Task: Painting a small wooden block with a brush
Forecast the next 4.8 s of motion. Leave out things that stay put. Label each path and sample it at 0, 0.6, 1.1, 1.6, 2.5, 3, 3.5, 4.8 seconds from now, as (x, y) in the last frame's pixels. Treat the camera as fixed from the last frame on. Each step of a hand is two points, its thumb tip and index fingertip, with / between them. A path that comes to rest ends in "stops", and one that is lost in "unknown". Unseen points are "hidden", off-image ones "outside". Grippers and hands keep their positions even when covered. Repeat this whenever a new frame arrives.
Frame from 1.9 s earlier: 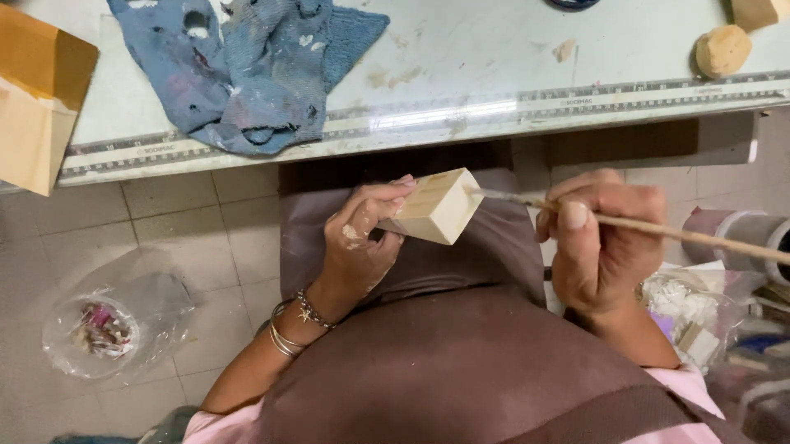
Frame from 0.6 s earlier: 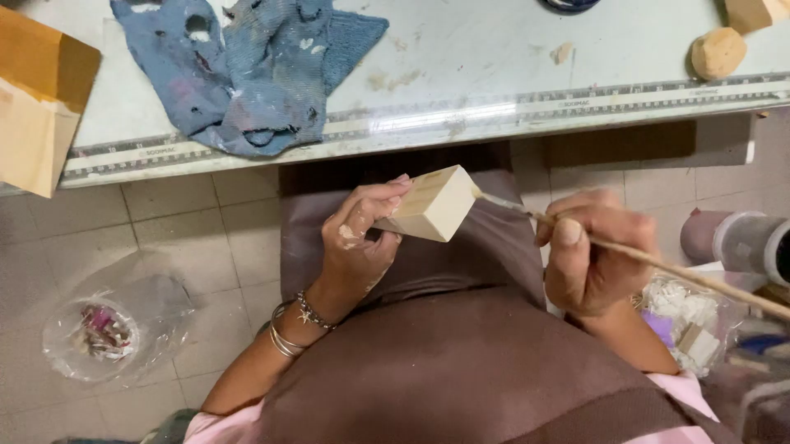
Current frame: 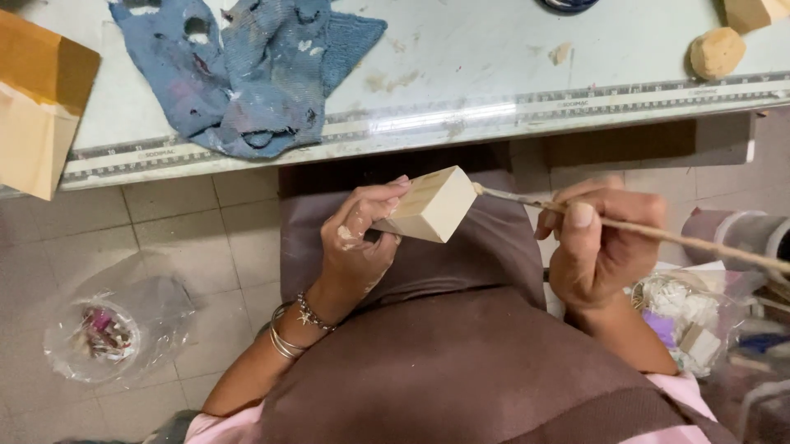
long wooden-handled paintbrush: (648, 232) (650, 193) (643, 182) (649, 204) (630, 286) (624, 291) (623, 264) (623, 243)
left hand: (391, 219)/(391, 215) (393, 220)/(395, 217) (397, 218)/(397, 216) (396, 218)/(395, 214) (400, 218)/(403, 206) (407, 219)/(407, 213) stops
right hand: (580, 204)/(560, 223) (602, 181)/(606, 180) (597, 174)/(595, 171) (605, 198)/(600, 201) (559, 246)/(565, 249) (547, 246)/(537, 251) (565, 221)/(557, 215) (548, 212)/(547, 213)

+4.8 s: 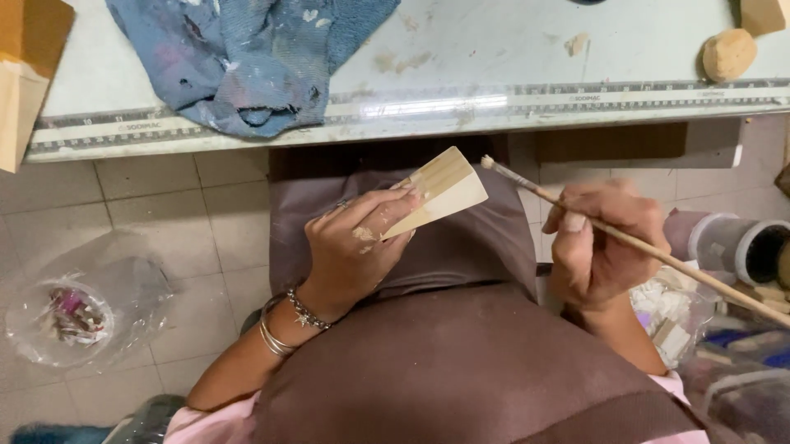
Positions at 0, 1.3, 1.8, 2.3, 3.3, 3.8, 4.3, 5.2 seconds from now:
partly cream-painted wooden wedge block: (437, 194) (433, 190) (432, 189) (434, 190) (438, 208) (442, 210) (438, 211) (427, 193)
long wooden-handled paintbrush: (642, 247) (602, 296) (606, 297) (627, 276) (618, 296) (748, 172) (707, 210) (639, 271)
left hand: (412, 213)/(417, 204) (408, 204)/(413, 201) (406, 206)/(410, 203) (406, 206)/(410, 195) (432, 229)/(412, 213) (430, 218)/(440, 204) (413, 208)/(422, 198) (403, 186)/(428, 197)
right hand: (566, 211)/(563, 211) (503, 282)/(505, 270) (524, 253)/(525, 258) (557, 241)/(575, 258) (553, 250)/(569, 251) (728, 144)/(721, 131) outside (574, 238)/(571, 241)

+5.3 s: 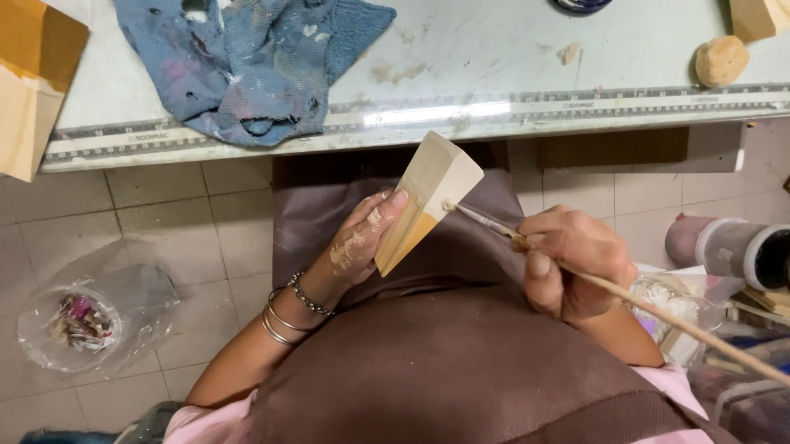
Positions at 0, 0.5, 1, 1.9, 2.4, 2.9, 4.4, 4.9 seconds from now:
partly cream-painted wooden wedge block: (426, 201) (428, 206) (431, 209) (434, 210) (430, 203) (434, 201) (429, 209) (408, 209)
long wooden-handled paintbrush: (620, 292) (631, 288) (645, 268) (640, 291) (595, 336) (615, 322) (621, 252) (573, 325)
left hand: (402, 193)/(422, 203) (408, 199)/(428, 206) (410, 203)/(431, 210) (414, 207)/(436, 208) (411, 210)/(404, 210) (417, 214)/(395, 220) (427, 211)/(411, 195) (393, 193)/(388, 192)
right hand: (552, 242)/(572, 235) (550, 247)/(550, 247) (577, 237)/(575, 240) (564, 254)/(570, 253) (521, 277)/(532, 280) (536, 262)/(540, 264) (542, 243)/(526, 252) (512, 294)/(518, 285)

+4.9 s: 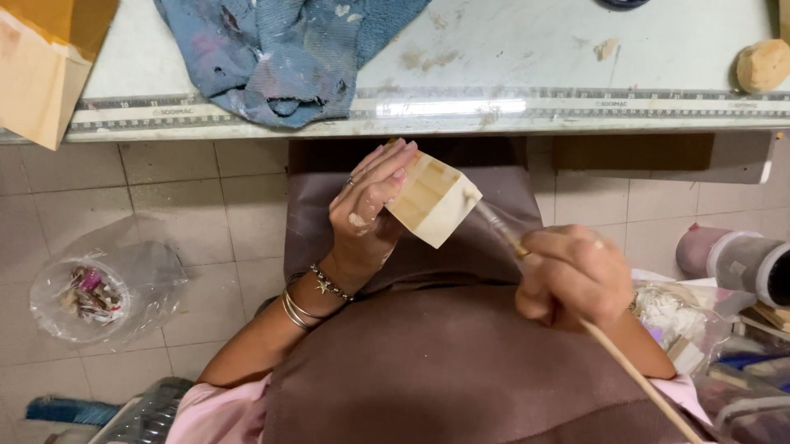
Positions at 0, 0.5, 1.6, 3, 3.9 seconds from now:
partly cream-painted wooden wedge block: (430, 199) (434, 199) (431, 193) (434, 190) (452, 181)
long wooden-handled paintbrush: (590, 327) (631, 296) (594, 324) (649, 254) (632, 299)
left hand: (415, 181)/(410, 180) (414, 182)/(415, 183) (413, 178)/(411, 180) (412, 185)/(407, 181) (407, 198)/(428, 175)
right hand: (529, 291)/(535, 283) (541, 265)/(548, 266) (508, 291)/(514, 291) (569, 223)/(550, 234) (551, 245)/(543, 237)

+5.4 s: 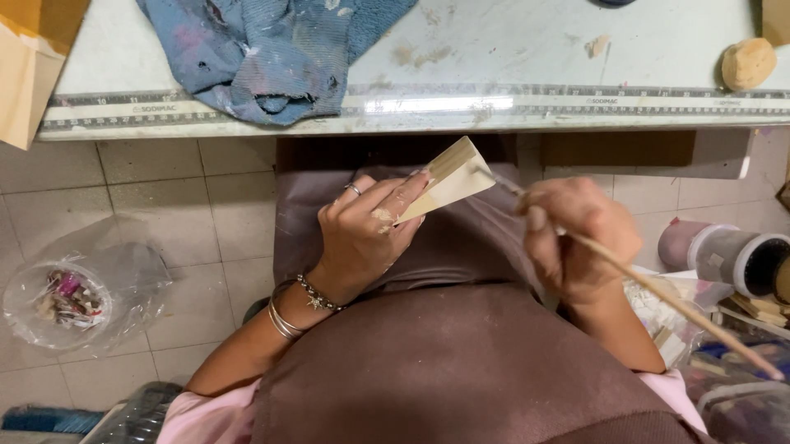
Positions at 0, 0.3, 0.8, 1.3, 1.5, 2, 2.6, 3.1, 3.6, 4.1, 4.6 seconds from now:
partly cream-painted wooden wedge block: (447, 180) (447, 180) (445, 186) (441, 192) (439, 197) (394, 185) (368, 188) (375, 186) (378, 184) (376, 189) (360, 173)
long wooden-handled paintbrush: (627, 270) (605, 285) (667, 257) (630, 297) (655, 293) (667, 224) (597, 264) (628, 264) (646, 264) (657, 284) (661, 285)
left hand: (418, 199)/(426, 175) (416, 205)/(426, 174) (439, 213)/(435, 192) (437, 208)/(436, 202) (433, 208)/(450, 202) (377, 209)/(390, 178) (380, 210)/(364, 194) (372, 217)/(371, 189) (373, 215)/(371, 190) (367, 217)/(371, 192) (329, 185)/(359, 195)
right hand: (533, 213)/(545, 188) (527, 218)/(528, 213) (625, 237)/(616, 236) (565, 238)/(585, 248) (607, 238)/(582, 244) (692, 233)/(634, 223) (511, 212)/(505, 190) (550, 218)/(552, 197) (548, 207)/(552, 193) (560, 222)/(568, 206) (615, 247)/(605, 225)

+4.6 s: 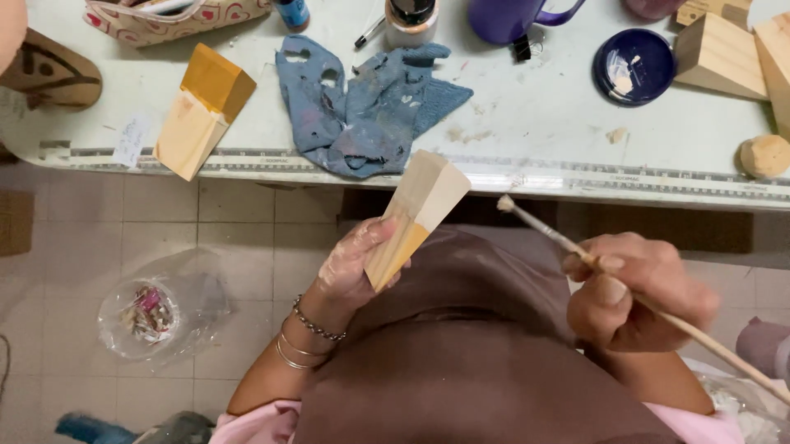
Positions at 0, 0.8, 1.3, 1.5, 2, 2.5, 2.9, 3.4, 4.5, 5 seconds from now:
partly cream-painted wooden wedge block: (416, 218) (421, 225) (423, 226) (422, 224) (425, 227) (426, 226) (426, 232) (428, 230) outside hidden
long wooden-handled paintbrush: (648, 305) (615, 279) (561, 333) (556, 340) (558, 338) (628, 298) (641, 292) (645, 270) (723, 266) (757, 300)
left hand: (392, 224)/(412, 236) (401, 226)/(410, 237) (403, 226)/(412, 238) (401, 222)/(411, 238) (405, 228)/(412, 238) (403, 232)/(419, 240) (405, 235)/(427, 247) (407, 235)/(428, 243) outside unknown
right hand: (609, 272)/(604, 258) (534, 265)/(521, 259) (503, 308)/(502, 291) (505, 315)/(503, 296) (510, 321)/(504, 300) (564, 271)/(550, 275) (563, 260)/(553, 260) (571, 246)/(558, 253) (733, 280)/(737, 258) (712, 271)/(700, 254)

